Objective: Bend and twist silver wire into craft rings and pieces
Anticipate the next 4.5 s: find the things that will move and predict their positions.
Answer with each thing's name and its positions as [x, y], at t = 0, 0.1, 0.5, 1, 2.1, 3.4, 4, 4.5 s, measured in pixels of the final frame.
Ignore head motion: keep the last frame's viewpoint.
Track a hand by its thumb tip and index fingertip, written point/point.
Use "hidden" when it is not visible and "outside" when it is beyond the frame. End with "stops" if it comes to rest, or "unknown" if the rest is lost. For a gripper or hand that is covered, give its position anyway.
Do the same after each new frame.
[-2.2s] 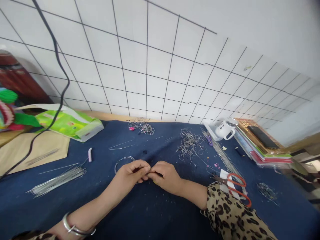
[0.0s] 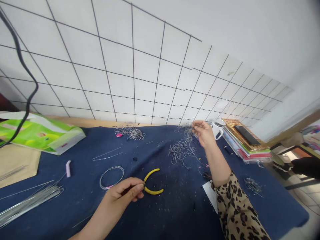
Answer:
tangled pile of silver wire scraps: [182, 147] [183, 147] [182, 147] [182, 146] [181, 147] [176, 150] [164, 158] [173, 155]
right hand: [195, 128]/[196, 123] [196, 126]/[197, 121] [196, 125]/[196, 121] [191, 120]/[190, 116] [192, 135]/[190, 131] [182, 139]/[182, 136] [165, 160]/[164, 147] unknown

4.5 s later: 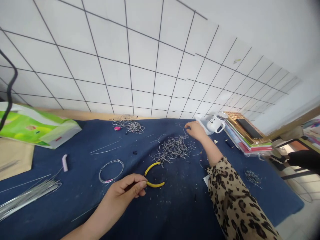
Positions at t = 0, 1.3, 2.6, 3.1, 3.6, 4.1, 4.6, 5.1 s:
tangled pile of silver wire scraps: [174, 149] [175, 141] [169, 144] [172, 143] [173, 144] [174, 145] [170, 146] [169, 147]

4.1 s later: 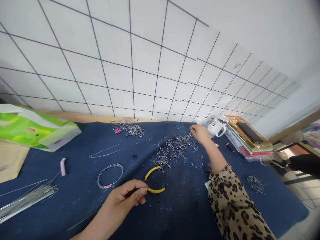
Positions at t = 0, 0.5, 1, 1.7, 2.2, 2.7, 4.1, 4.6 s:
tangled pile of silver wire scraps: [175, 149] [171, 150] [170, 151] [165, 158] [165, 158] [166, 153] [174, 149] [174, 149]
small silver wire craft piece: [147, 189] [148, 188] [148, 188] [143, 183] [142, 184] [139, 183] [141, 185] [142, 186]
bent silver wire strand: hidden hidden hidden [163, 150] [146, 187] [143, 188] [142, 191] [145, 191]
left hand: [147, 188]/[150, 189] [147, 188]/[150, 190] [147, 187]/[149, 190] [143, 182]/[146, 184] [141, 184]/[144, 186] [139, 181]/[140, 185] [143, 185]/[145, 187] [143, 187]/[144, 191]
right hand: [193, 130]/[191, 128] [182, 134]/[182, 134] [181, 133]/[181, 134] [169, 147]/[165, 146] [149, 179]/[144, 180] [179, 152]/[174, 151] [148, 180]/[143, 182] [147, 181]/[145, 180]

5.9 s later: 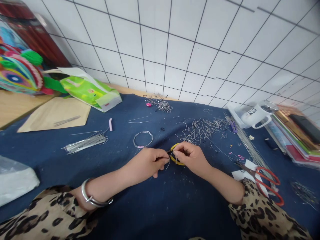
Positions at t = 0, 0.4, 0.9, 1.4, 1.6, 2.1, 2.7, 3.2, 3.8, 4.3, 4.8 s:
small silver wire craft piece: [170, 155] [170, 157] [169, 156] [172, 155] [173, 158] [173, 161] [174, 159] [172, 156] stops
bent silver wire strand: [168, 163] [169, 165] [168, 165] [169, 165] [176, 165] [168, 166] [171, 165] stops
left hand: [168, 159]/[168, 165] [168, 160]/[168, 167] [168, 159]/[170, 164] [172, 157]/[172, 163] [174, 159]/[171, 164] [179, 159]/[173, 162] [175, 160]/[175, 162] [173, 157]/[170, 161] [174, 156]/[171, 161] stops
right hand: [176, 153]/[175, 155] [176, 153]/[174, 153] [175, 155]/[172, 155] [176, 155]/[172, 155] [175, 158]/[171, 157] [176, 163]/[173, 160] [176, 158]/[176, 160] [184, 145]/[182, 138] [209, 126]/[205, 128] [208, 130]/[206, 131] [206, 136]/[203, 137]

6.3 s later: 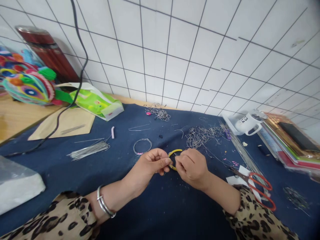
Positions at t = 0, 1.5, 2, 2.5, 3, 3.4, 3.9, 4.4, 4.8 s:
bent silver wire strand: [171, 167] [169, 168] [167, 169] [169, 171] [172, 174] [169, 175] stops
left hand: [171, 159]/[169, 160] [169, 161]/[169, 164] [169, 161]/[168, 165] [171, 164]/[170, 166] [169, 168]/[170, 173] [168, 168]/[169, 171] [172, 167]/[169, 171] [165, 166]/[171, 165] [164, 167]/[170, 165]
right hand: [179, 161]/[178, 164] [175, 160]/[171, 159] [174, 158]/[173, 163] [175, 161]/[174, 164] [179, 158]/[176, 160] [177, 160]/[174, 159] [176, 166]/[171, 162] [176, 164]/[175, 159] [175, 165]/[171, 163]

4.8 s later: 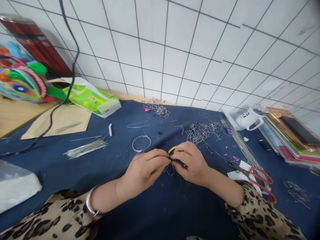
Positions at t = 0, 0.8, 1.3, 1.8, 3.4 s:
small silver wire craft piece: [170, 159] [174, 160] [164, 147] [164, 147] [168, 156]
red-handled scissors: [254, 178] [254, 178] [254, 178] [254, 178] [281, 188]
left hand: [164, 163]/[171, 162] [166, 165]/[167, 158] [158, 149]/[159, 145] [155, 149]/[159, 146] [161, 159]/[163, 153]
right hand: [175, 161]/[171, 159] [254, 174]/[254, 176] [210, 170]/[205, 167] [181, 153]/[176, 149] [274, 186]/[263, 176]

